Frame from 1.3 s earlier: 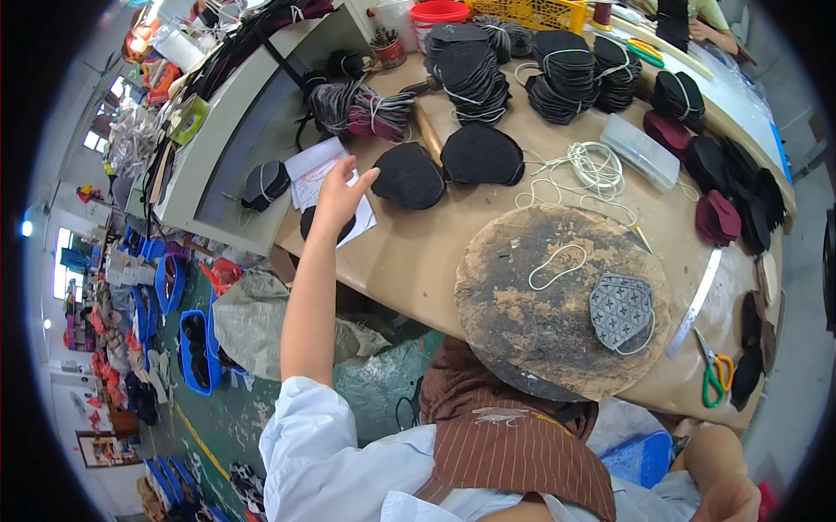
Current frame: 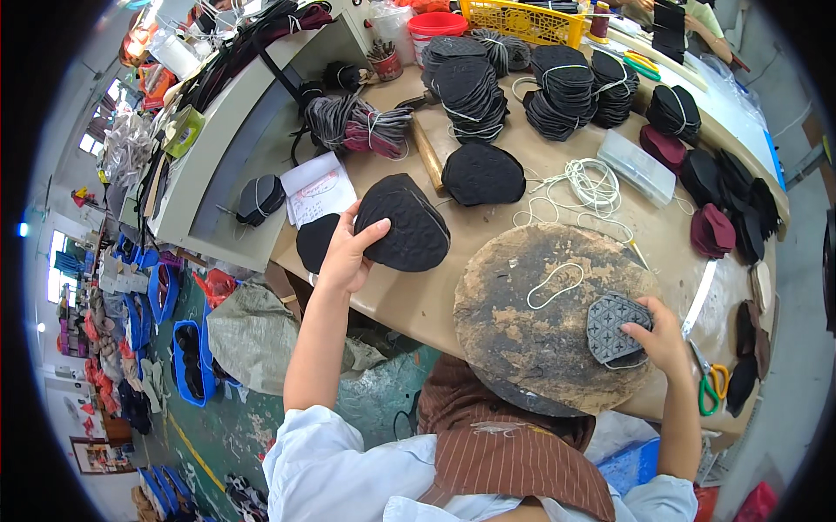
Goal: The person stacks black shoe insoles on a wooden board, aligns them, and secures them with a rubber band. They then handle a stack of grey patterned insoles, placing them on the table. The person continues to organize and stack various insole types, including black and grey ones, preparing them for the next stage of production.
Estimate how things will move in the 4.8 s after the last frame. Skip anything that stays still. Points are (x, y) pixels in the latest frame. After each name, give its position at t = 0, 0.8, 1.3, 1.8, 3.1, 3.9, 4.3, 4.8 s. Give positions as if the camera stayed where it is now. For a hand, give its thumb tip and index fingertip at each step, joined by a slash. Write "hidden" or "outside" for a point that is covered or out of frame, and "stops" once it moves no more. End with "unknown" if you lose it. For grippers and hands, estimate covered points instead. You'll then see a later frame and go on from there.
stack of black insoles: (402, 223) (391, 257) (702, 330) (653, 333) (630, 322) stops
stack of black insoles: (483, 175) (483, 175) (483, 175) (483, 175) (472, 177) (499, 188) (497, 182) (491, 156)
stack of grey patterned insoles: (618, 329) (416, 191) stops
left hand: (385, 223)/(368, 200) (380, 289)/(340, 236) (503, 285)/(495, 237) (538, 312)/(539, 296) (463, 166)/(423, 151) (502, 186)/(469, 164) (493, 176)/(474, 161) (458, 150)/(467, 143)
right hand: (626, 330)/(634, 308) (463, 340)/(481, 197) (732, 360)/(734, 299) (693, 328)/(673, 285) (649, 319)/(646, 281) stops

